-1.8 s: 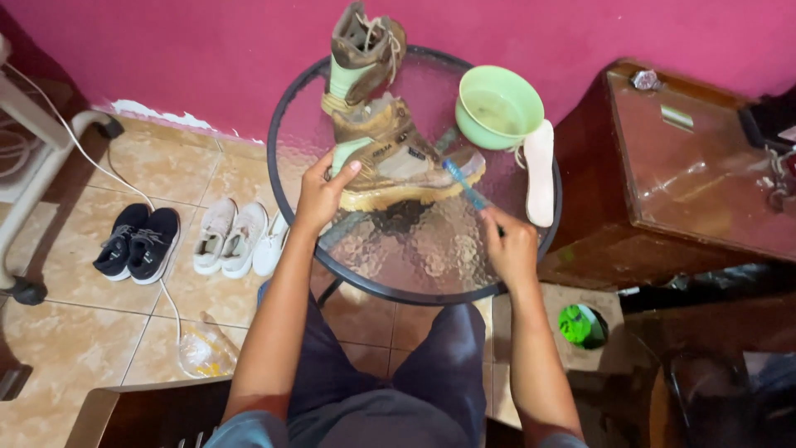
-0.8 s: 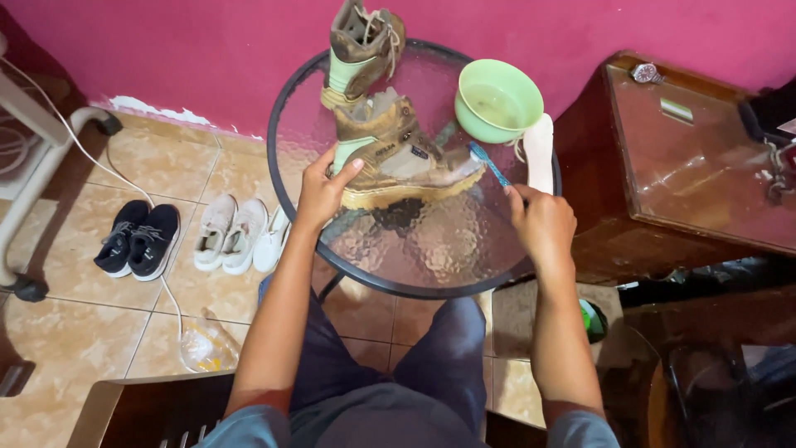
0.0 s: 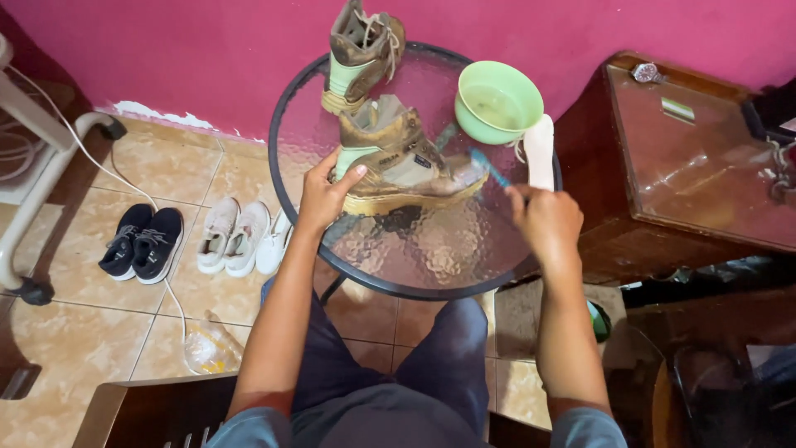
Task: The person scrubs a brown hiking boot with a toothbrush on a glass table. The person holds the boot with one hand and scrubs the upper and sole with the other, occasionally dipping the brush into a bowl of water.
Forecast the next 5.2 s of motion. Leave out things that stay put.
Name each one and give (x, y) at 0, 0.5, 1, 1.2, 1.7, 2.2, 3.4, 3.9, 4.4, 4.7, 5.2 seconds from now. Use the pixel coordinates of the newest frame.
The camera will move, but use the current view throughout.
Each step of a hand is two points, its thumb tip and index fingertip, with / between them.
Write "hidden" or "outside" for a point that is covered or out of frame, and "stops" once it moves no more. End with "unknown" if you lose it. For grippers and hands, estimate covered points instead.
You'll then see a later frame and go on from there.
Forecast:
brown hiking boot: (400, 165) (400, 163) (396, 159) (395, 156) (396, 155) (395, 156) (395, 152) (391, 149) stops
blue toothbrush: (496, 174) (463, 199) (480, 190) (477, 195) (472, 188) (489, 171) (492, 177) (477, 191) (445, 197) (447, 195) (436, 199)
left hand: (366, 170)/(351, 144) (366, 166)/(351, 142) (363, 161)/(350, 142) (362, 158)/(349, 142) (359, 158)/(348, 143) (361, 158)/(350, 141) (360, 154)/(351, 143) stops
right hand: (509, 190)/(519, 198) (479, 223)/(480, 217) (487, 215)/(487, 213) (486, 217)/(484, 215) (480, 211)/(482, 207) (494, 192)/(494, 191) (496, 202)/(493, 200) (481, 212)/(481, 211) (456, 219)/(457, 216) (458, 220)/(460, 219) (443, 221)/(447, 214)

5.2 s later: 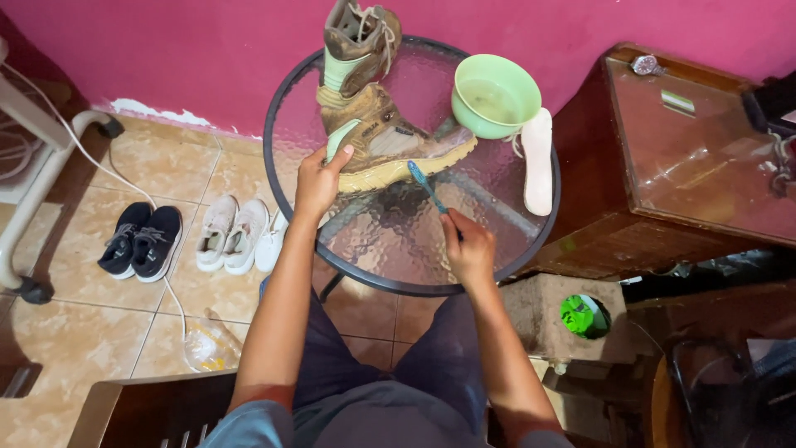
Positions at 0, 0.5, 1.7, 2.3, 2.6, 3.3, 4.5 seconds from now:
brown hiking boot: (386, 143) (385, 143) (396, 155) (402, 160) stops
blue toothbrush: (432, 195) (430, 196) (469, 193) (471, 194) (471, 187) (483, 184) (474, 183)
left hand: (352, 146)/(348, 149) (353, 146)/(346, 148) (362, 163)/(344, 145) (380, 176)/(363, 153) (376, 173)/(362, 154) (377, 174)/(363, 159) (374, 174)/(358, 153)
right hand: (439, 218)/(443, 211) (441, 219)/(444, 216) (475, 213)/(473, 216) (477, 216)/(474, 220) (478, 212)/(474, 210) (489, 201)/(489, 201) (488, 203)/(489, 200)

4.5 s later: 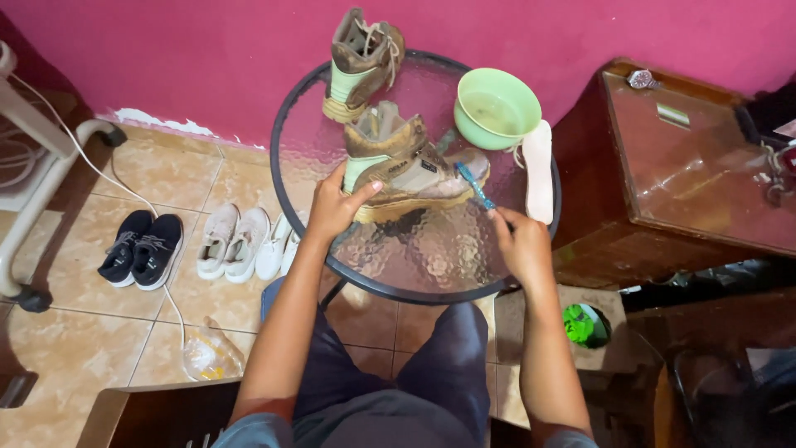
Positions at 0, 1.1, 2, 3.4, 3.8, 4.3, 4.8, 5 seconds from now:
blue toothbrush: (479, 193) (458, 206) (456, 195) (432, 210) (469, 193) (447, 204) (411, 227) (446, 205)
left hand: (382, 184)/(366, 163) (380, 177)/(363, 159) (376, 168)/(361, 160) (384, 166)/(338, 147) (383, 164)/(337, 147) (383, 166)/(337, 149) (376, 169)/(335, 155) (375, 165)/(333, 150)
right hand: (492, 213)/(493, 210) (466, 229)/(470, 223) (463, 219)/(462, 221) (446, 238)/(445, 234) (471, 220)/(472, 218) (456, 228)/(456, 226) (423, 244)/(426, 238) (451, 229)/(453, 234)

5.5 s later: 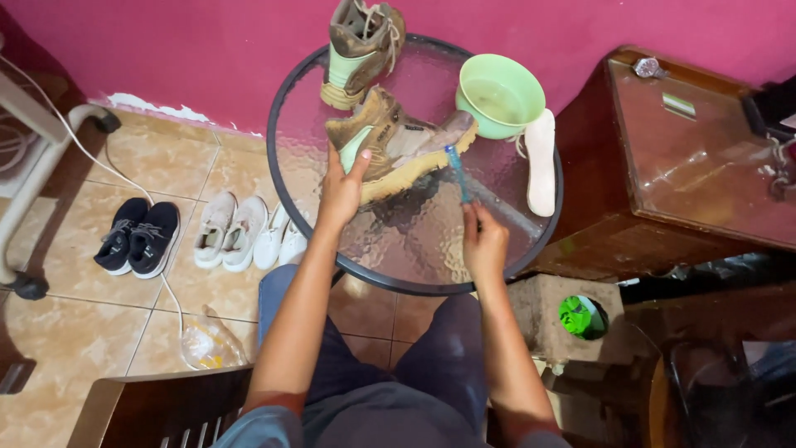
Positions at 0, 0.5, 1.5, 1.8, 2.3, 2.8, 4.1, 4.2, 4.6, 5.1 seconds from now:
brown hiking boot: (396, 144) (400, 146) (413, 161) (407, 161) (399, 162) stops
blue toothbrush: (463, 182) (469, 180) (451, 201) (433, 210) (431, 209) (451, 191) (435, 212) (440, 205) (431, 226) (418, 231)
left hand: (372, 148)/(332, 137) (374, 152)/(337, 138) (394, 148)/(345, 111) (382, 148)/(353, 118) (376, 157)/(347, 128) (374, 159)/(350, 129) (367, 152)/(343, 130) stops
right hand: (466, 210)/(464, 208) (470, 208)/(469, 204) (462, 227)/(462, 221) (446, 234)/(441, 227) (444, 234)/(442, 233) (461, 219)/(460, 225) (449, 234)/(451, 231) (450, 230)/(452, 229) (439, 254)/(445, 249) (437, 252)/(439, 251)

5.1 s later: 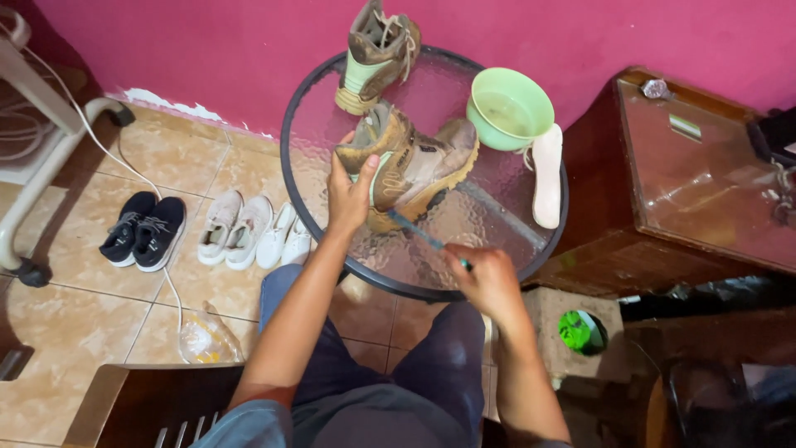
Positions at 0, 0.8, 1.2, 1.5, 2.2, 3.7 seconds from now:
blue toothbrush: (423, 234) (404, 238) (420, 217) (408, 228) (423, 205) (444, 213)
left hand: (377, 154)/(353, 131) (367, 156)/(345, 140) (370, 154)/(346, 135) (374, 152)/(350, 133) (368, 153)/(354, 136) (399, 167)/(359, 128)
right hand: (441, 256)/(442, 254) (423, 255)/(425, 247) (437, 240)/(437, 234) (423, 248)/(424, 242) (435, 232)/(436, 228) (452, 244)/(454, 239)

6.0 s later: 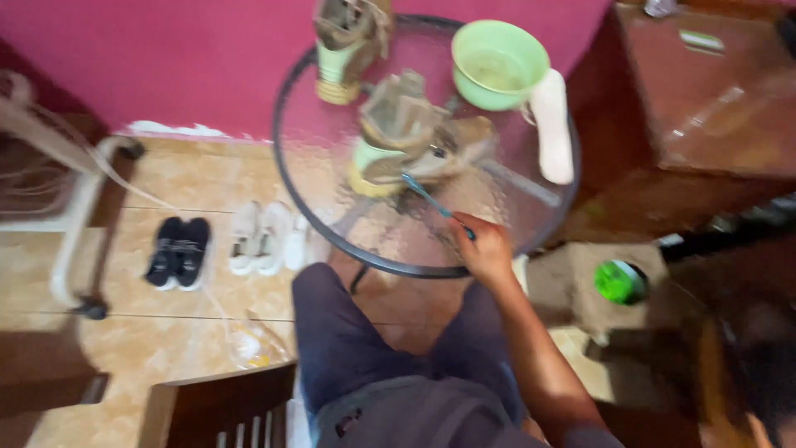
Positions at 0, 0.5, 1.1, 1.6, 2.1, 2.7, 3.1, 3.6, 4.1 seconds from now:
brown hiking boot: (414, 142) (414, 142) (414, 142) (407, 131) (400, 126) (397, 127) (390, 122) stops
blue toothbrush: (435, 203) (435, 206) (443, 197) (428, 193) (434, 179) (410, 195) (432, 173) (412, 193) (424, 174)
right hand: (450, 222)/(451, 216) (450, 225)/(451, 219) (457, 221)/(456, 214) (442, 209)/(440, 203) (448, 202)/(444, 201) (427, 215)/(428, 209) (446, 200)/(445, 200) (429, 213)/(430, 204) (440, 198)/(441, 191)

